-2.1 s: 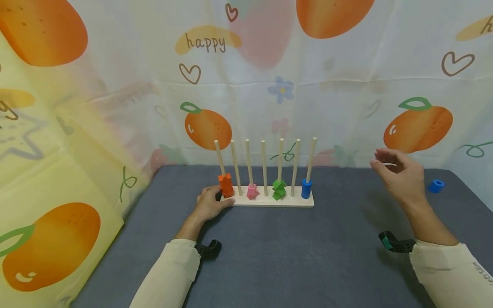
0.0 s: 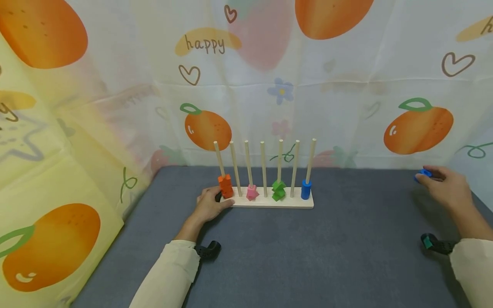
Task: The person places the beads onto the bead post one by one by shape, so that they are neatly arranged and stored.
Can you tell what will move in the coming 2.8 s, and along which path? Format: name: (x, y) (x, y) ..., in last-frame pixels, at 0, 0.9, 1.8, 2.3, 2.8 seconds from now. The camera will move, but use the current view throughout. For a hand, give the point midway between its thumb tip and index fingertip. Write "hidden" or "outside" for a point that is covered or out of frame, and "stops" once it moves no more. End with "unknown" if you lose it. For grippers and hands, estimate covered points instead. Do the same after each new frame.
blue cylindrical bead: (423, 175) (393, 146) (331, 133) (317, 134) (312, 146)
right hand: (417, 169) (382, 143) (323, 130) (310, 130) (305, 142)

